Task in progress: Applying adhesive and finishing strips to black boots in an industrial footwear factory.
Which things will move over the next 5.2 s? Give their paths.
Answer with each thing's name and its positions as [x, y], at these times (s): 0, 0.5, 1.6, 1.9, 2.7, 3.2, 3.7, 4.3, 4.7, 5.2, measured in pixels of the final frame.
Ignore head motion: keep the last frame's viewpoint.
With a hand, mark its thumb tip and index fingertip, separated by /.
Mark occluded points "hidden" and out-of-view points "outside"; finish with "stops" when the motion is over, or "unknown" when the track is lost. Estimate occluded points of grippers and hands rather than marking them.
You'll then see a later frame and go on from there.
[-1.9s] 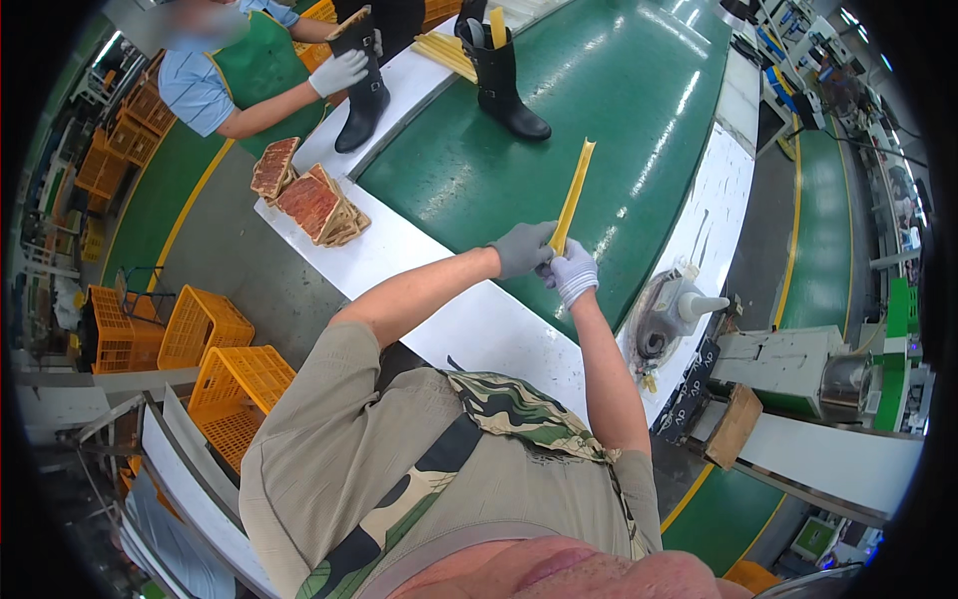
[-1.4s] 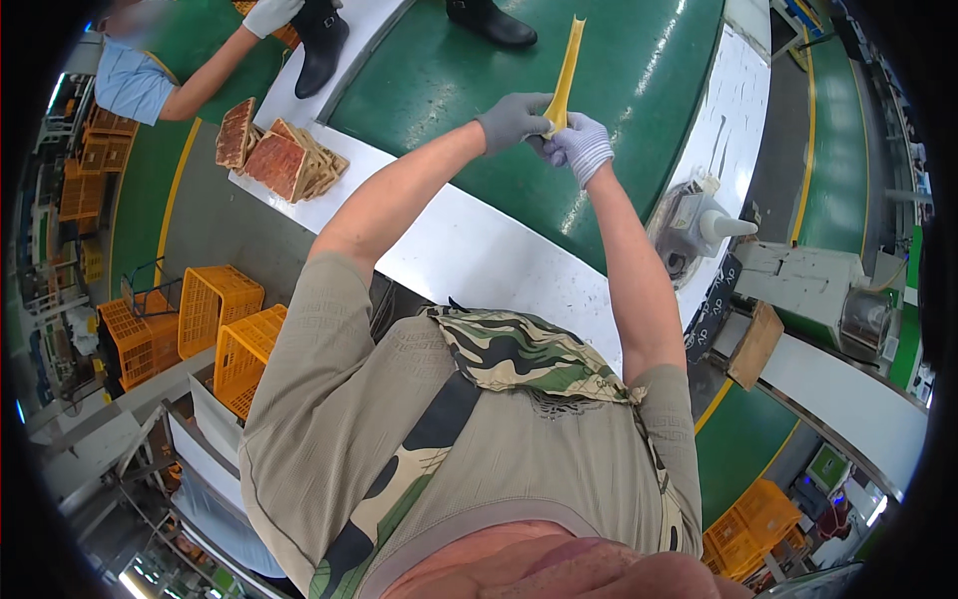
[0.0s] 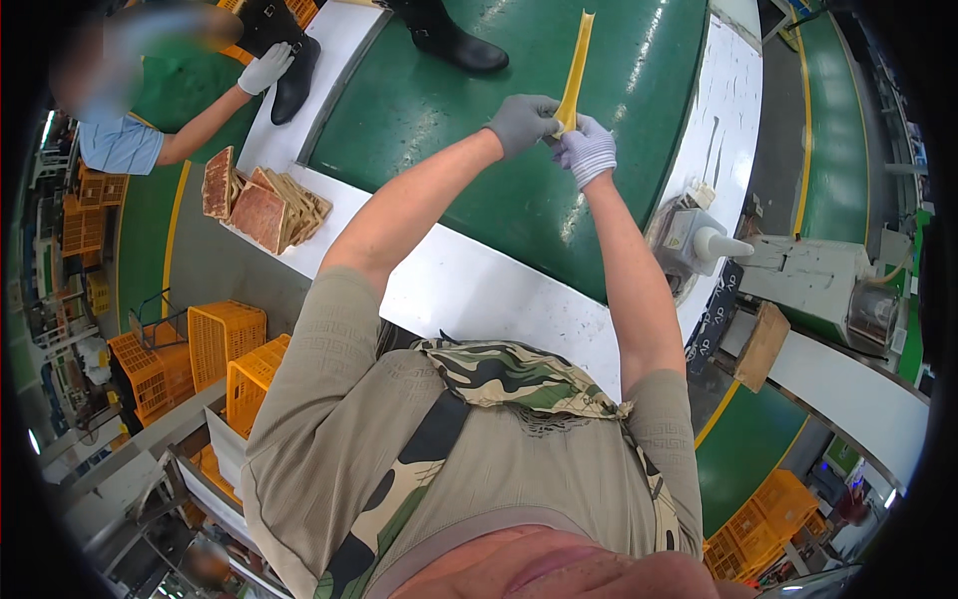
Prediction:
yellow plastic strip: [575, 75] [576, 81] [428, 124] [363, 90] [353, 36] hidden hidden hidden hidden hidden
left hand: [561, 127]/[570, 115] [558, 130]/[567, 117] [424, 180]/[428, 165] [377, 128]/[379, 115] [379, 70]/[372, 67] [471, 270]/[477, 260] [482, 289]/[486, 292] [473, 276]/[476, 279] [456, 273]/[456, 293] [460, 274]/[456, 292]
right hand: [564, 129]/[560, 117] [564, 136]/[559, 121] [538, 251]/[540, 235] [567, 283]/[568, 274] [582, 303]/[583, 297] [581, 323]/[578, 321] [592, 355]/[588, 356] [597, 369]/[598, 361] [609, 366]/[606, 370] [614, 365]/[611, 372]

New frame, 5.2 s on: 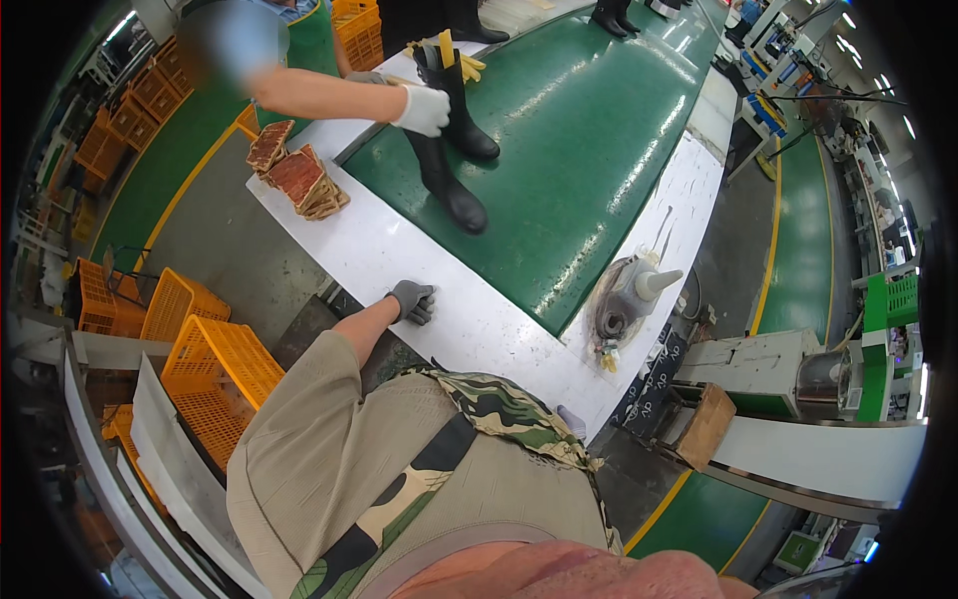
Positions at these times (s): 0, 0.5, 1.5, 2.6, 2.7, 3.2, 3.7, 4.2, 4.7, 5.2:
black quilted boot: [437, 165] [437, 165] [456, 198] [492, 220] [488, 223] [474, 244] [470, 250] [454, 251] [474, 280] [468, 278]
yellow-handled glue brush: [609, 358] [609, 358] [603, 356] [620, 323] [619, 321] [618, 322] [615, 332] [630, 344] [595, 281] [565, 282]
left hand: [435, 286]/[428, 300] [446, 300]/[441, 305] [462, 230]/[465, 223] [486, 234]/[487, 211] [486, 240]/[486, 213] [474, 249]/[474, 221] [466, 261]/[467, 227] [472, 275]/[480, 241] [451, 254]/[480, 246] [461, 255]/[482, 246]
right hand: [556, 407]/[552, 415] [558, 405]/[552, 413] [600, 364]/[596, 362] [617, 329]/[617, 327] [616, 328]/[617, 327] [618, 328]/[617, 325] [615, 336]/[616, 333] [633, 339]/[635, 338] [588, 276]/[595, 272] [559, 275]/[569, 269]

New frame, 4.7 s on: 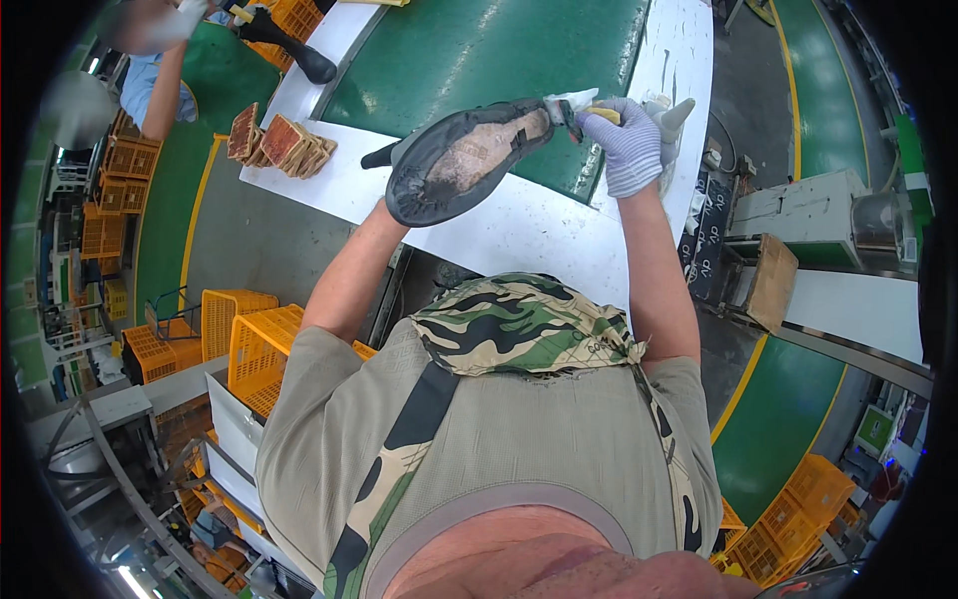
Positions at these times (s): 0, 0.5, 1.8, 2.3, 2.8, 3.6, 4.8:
black quilted boot: [461, 159] [456, 162] [467, 181] [467, 203] [508, 248] [553, 275] [401, 373]
yellow-handled glue brush: [581, 109] [547, 115] [506, 60] [508, 72] [544, 142] [573, 258] [459, 270]
left hand: [428, 141]/[457, 124] [445, 143]/[465, 127] [458, 198]/[477, 164] [460, 213]/[476, 185] [488, 247]/[500, 222] [507, 276]/[513, 247] [403, 337]/[399, 305]
right hand: [581, 115]/[590, 111] [546, 121]/[557, 113] [505, 64]/[517, 55] [511, 72]/[522, 63] [550, 143]/[560, 135] [580, 258]/[582, 249] [467, 267]/[464, 260]

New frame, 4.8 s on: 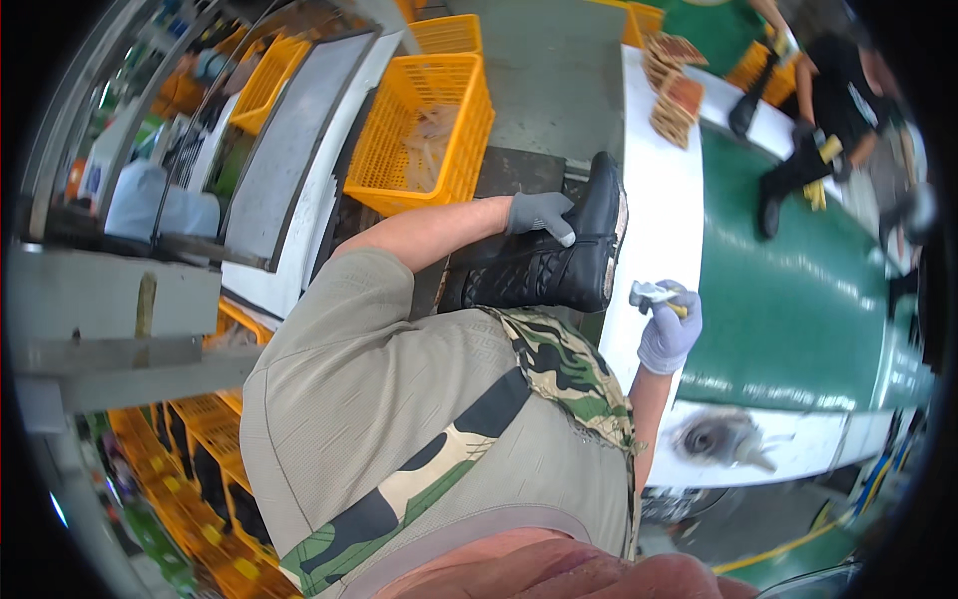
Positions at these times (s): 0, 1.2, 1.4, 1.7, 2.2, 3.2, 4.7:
black quilted boot: [557, 258] [277, 161] [283, 154] [293, 153] [319, 143] [319, 143] hidden
yellow-handled glue brush: [656, 298] [618, 249] [619, 243] [640, 301] [684, 382] [677, 457] [688, 458]
left hand: [565, 247]/[583, 236] [261, 181]/[272, 177] [280, 160]/[273, 168] [321, 114]/[327, 116] [588, 204]/[589, 210] [590, 291]/[591, 294] [667, 328]/[659, 335]
right hand: [659, 305]/[666, 302] [627, 253]/[630, 254] [622, 250]/[624, 253] [646, 303]/[647, 304] [682, 387]/[682, 387] [676, 458]/[673, 456] [689, 419]/[691, 436]

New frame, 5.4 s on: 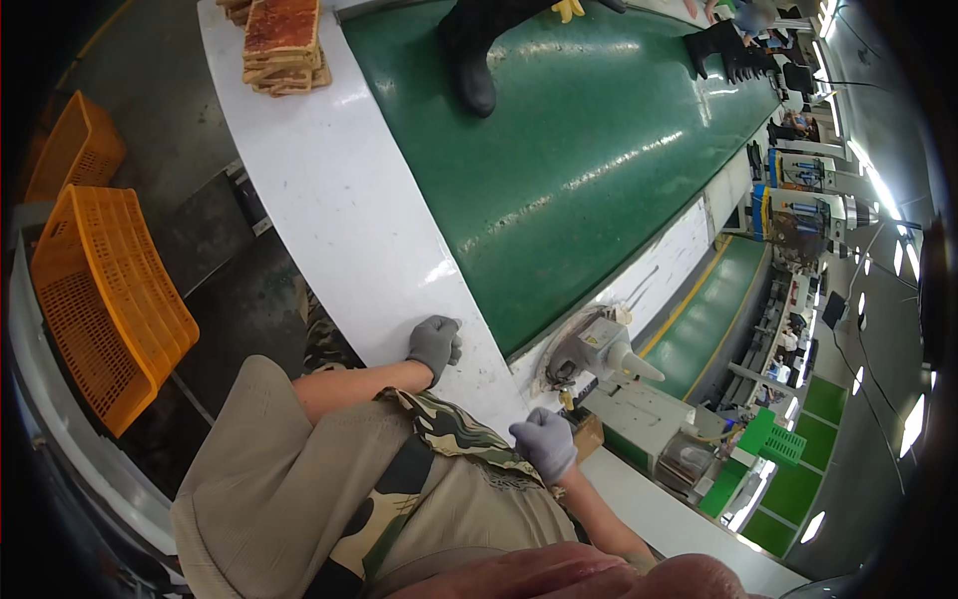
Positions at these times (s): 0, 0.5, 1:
right hand: [512, 428]/[528, 437] [509, 423]/[527, 432] [497, 408]/[509, 417]

